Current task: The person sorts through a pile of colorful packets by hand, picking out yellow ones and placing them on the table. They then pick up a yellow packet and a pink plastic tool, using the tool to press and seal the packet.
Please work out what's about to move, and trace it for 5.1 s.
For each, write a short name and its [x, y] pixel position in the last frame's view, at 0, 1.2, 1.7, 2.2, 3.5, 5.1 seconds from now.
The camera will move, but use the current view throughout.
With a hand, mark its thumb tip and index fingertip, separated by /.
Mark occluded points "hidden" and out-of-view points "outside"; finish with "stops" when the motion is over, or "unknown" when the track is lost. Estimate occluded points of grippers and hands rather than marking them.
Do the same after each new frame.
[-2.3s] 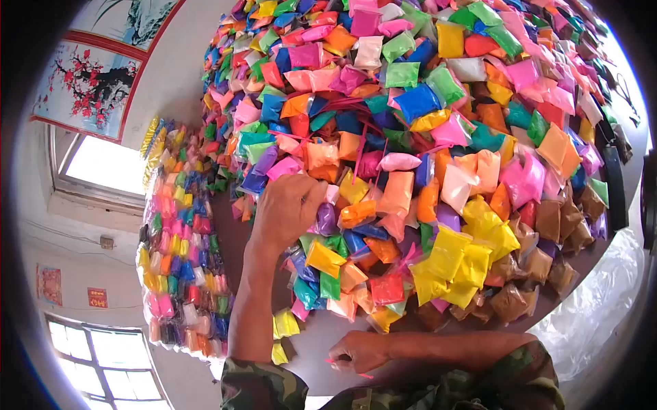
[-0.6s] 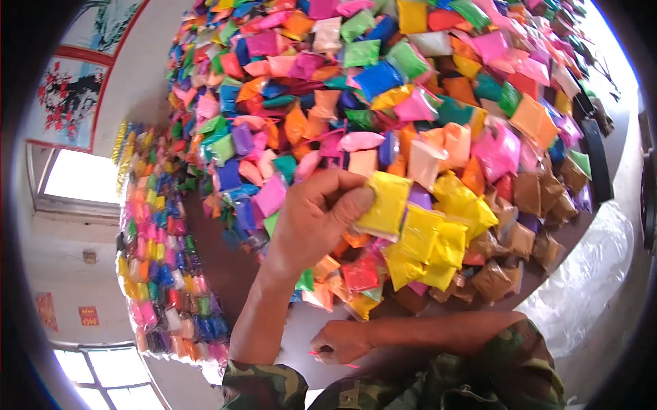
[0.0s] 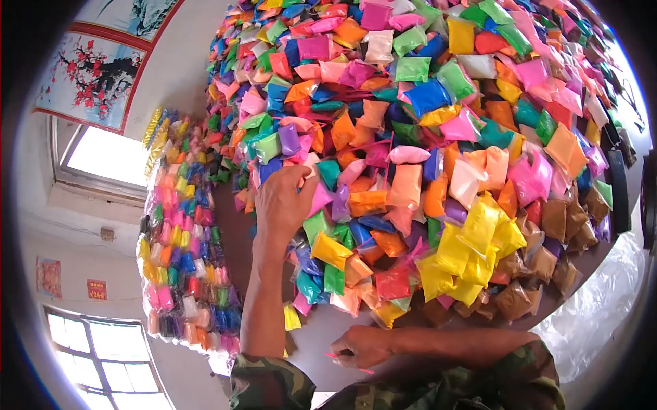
pale peach packet: hidden [276, 88] [274, 113] [312, 162] [317, 169] [317, 169]
left hand: [313, 180]/[306, 173] [265, 86]/[276, 90] [266, 112]/[272, 120] [304, 155]/[296, 149] [347, 261]/[337, 250] unknown

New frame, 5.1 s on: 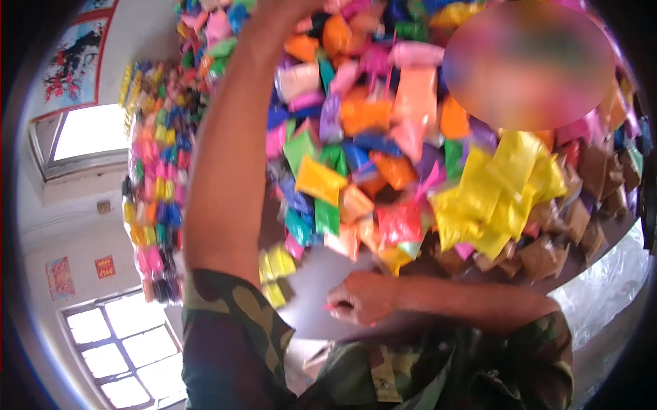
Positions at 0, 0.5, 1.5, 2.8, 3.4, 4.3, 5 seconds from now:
pink plastic tool: hidden [347, 317] [322, 305] [365, 329] [361, 326] [368, 339] [364, 340]
pale yellow packet: hidden [296, 1] [317, 321] [340, 329] [340, 324] [342, 333] [343, 334]

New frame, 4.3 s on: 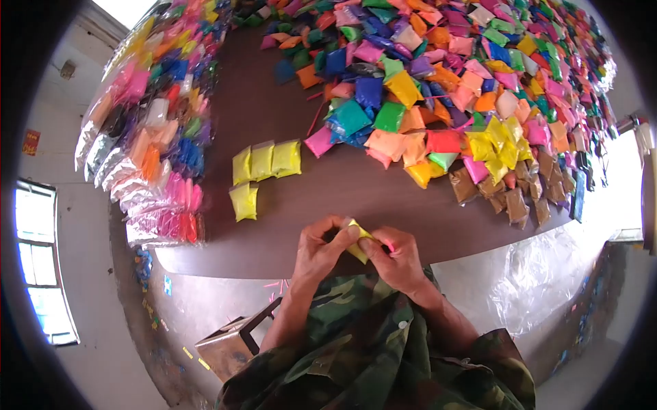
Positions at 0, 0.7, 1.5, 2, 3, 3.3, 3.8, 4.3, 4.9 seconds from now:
pink plastic tool: [390, 247] [385, 250] [387, 242] [392, 242] [400, 241] [398, 238] [388, 245] [404, 237] [386, 238]
left hand: [354, 228]/[355, 229] [355, 228]/[355, 234] [343, 232]/[344, 237] [349, 231]/[350, 231] [349, 229]/[353, 228] [351, 236]/[353, 234] [350, 246]/[350, 242] [354, 245]/[356, 233] [359, 256]/[354, 244]

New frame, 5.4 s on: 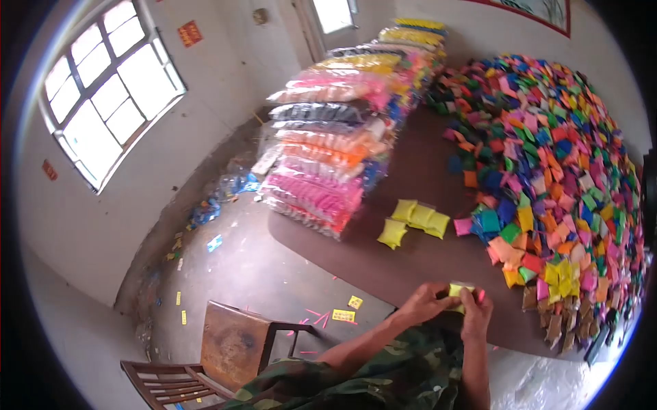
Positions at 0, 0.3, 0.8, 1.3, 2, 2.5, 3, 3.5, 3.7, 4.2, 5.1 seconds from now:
pink plastic tool: [481, 295] [477, 296] [478, 298] [476, 295] [475, 297] [474, 296] [473, 297] [472, 298] [484, 289] [469, 302] [443, 282]
pale yellow packet: [461, 294] [454, 295] [452, 296] [452, 290] [455, 290] [454, 292] [448, 293] [448, 292] [454, 287] [467, 280] [452, 286]
left hand: [456, 298]/[456, 293] [449, 300]/[448, 296] [447, 290]/[443, 291] [447, 295]/[443, 292] [449, 297]/[445, 295] [447, 296]/[444, 294] [443, 287]/[443, 288] [442, 281]/[442, 284] [443, 275]/[439, 279] [453, 311]/[458, 301] [437, 284]/[438, 281]
right hand: [465, 292]/[463, 288] [459, 291]/[456, 289] [462, 288]/[458, 288] [461, 286]/[459, 282] [455, 289]/[457, 285] [458, 287]/[456, 284] [454, 288]/[453, 286] [454, 288]/[456, 283] [471, 284]/[481, 275] [468, 293]/[459, 281] [452, 299]/[457, 291]

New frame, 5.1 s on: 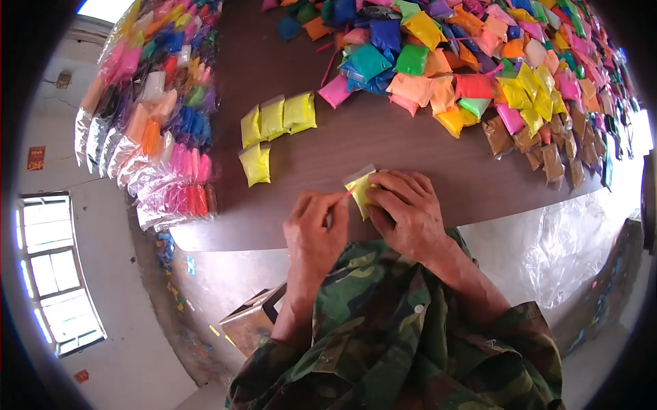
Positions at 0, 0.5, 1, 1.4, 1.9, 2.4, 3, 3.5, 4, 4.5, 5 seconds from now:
pink plastic tool: [347, 193] [358, 193] [374, 185] [363, 181] [360, 186] [358, 191] [332, 181] [363, 197] [388, 189] [384, 179] [360, 182]
pale yellow packet: [362, 191] [364, 190] [367, 191] [368, 189] [366, 187] [363, 189] [362, 192] [379, 199] [397, 194] [396, 193] [389, 192]
left hand: [339, 200]/[337, 197] [348, 199]/[348, 192] [361, 188]/[365, 183] [355, 186]/[359, 182] [362, 193]/[364, 189] [343, 194]/[344, 191] [325, 190]/[325, 185] [356, 206]/[353, 201] [377, 195]/[381, 191] [375, 188]/[377, 183] [356, 192]/[356, 187]
right hand: [374, 207]/[374, 194] [379, 208]/[376, 199] [379, 210]/[378, 202] [380, 211]/[379, 204] [378, 210]/[377, 203] [377, 207]/[374, 197] [370, 223]/[372, 197] [395, 195]/[400, 182] [406, 200]/[412, 188] [407, 200]/[417, 195] [402, 203]/[417, 202]

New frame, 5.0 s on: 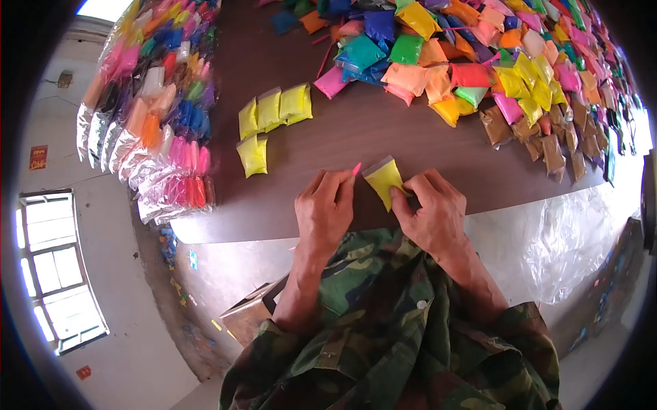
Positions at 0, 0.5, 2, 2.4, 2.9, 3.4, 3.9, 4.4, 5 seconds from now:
pink plastic tool: [355, 171] [361, 174] [378, 193] [379, 185] [379, 170] [323, 188] [303, 187] [299, 184] [297, 182]
pale yellow packet: [384, 181] [382, 181] [385, 180] [386, 180] [386, 180] [384, 180] [370, 166] [363, 159] [365, 155]
left hand: [351, 182]/[350, 176] [355, 186]/[355, 181] [365, 201]/[364, 197] [368, 191]/[366, 187] [369, 172]/[368, 168] [316, 195]/[315, 191] [299, 197]/[296, 194] [296, 193]/[293, 191] [294, 191]/[291, 190]
right hand: [397, 192]/[412, 191] [396, 193]/[397, 186] [394, 191]/[395, 180] [395, 192]/[397, 182] [395, 190]/[395, 182] [387, 203]/[390, 180] [362, 222]/[366, 170] [354, 214]/[360, 163] [371, 210]/[370, 162]

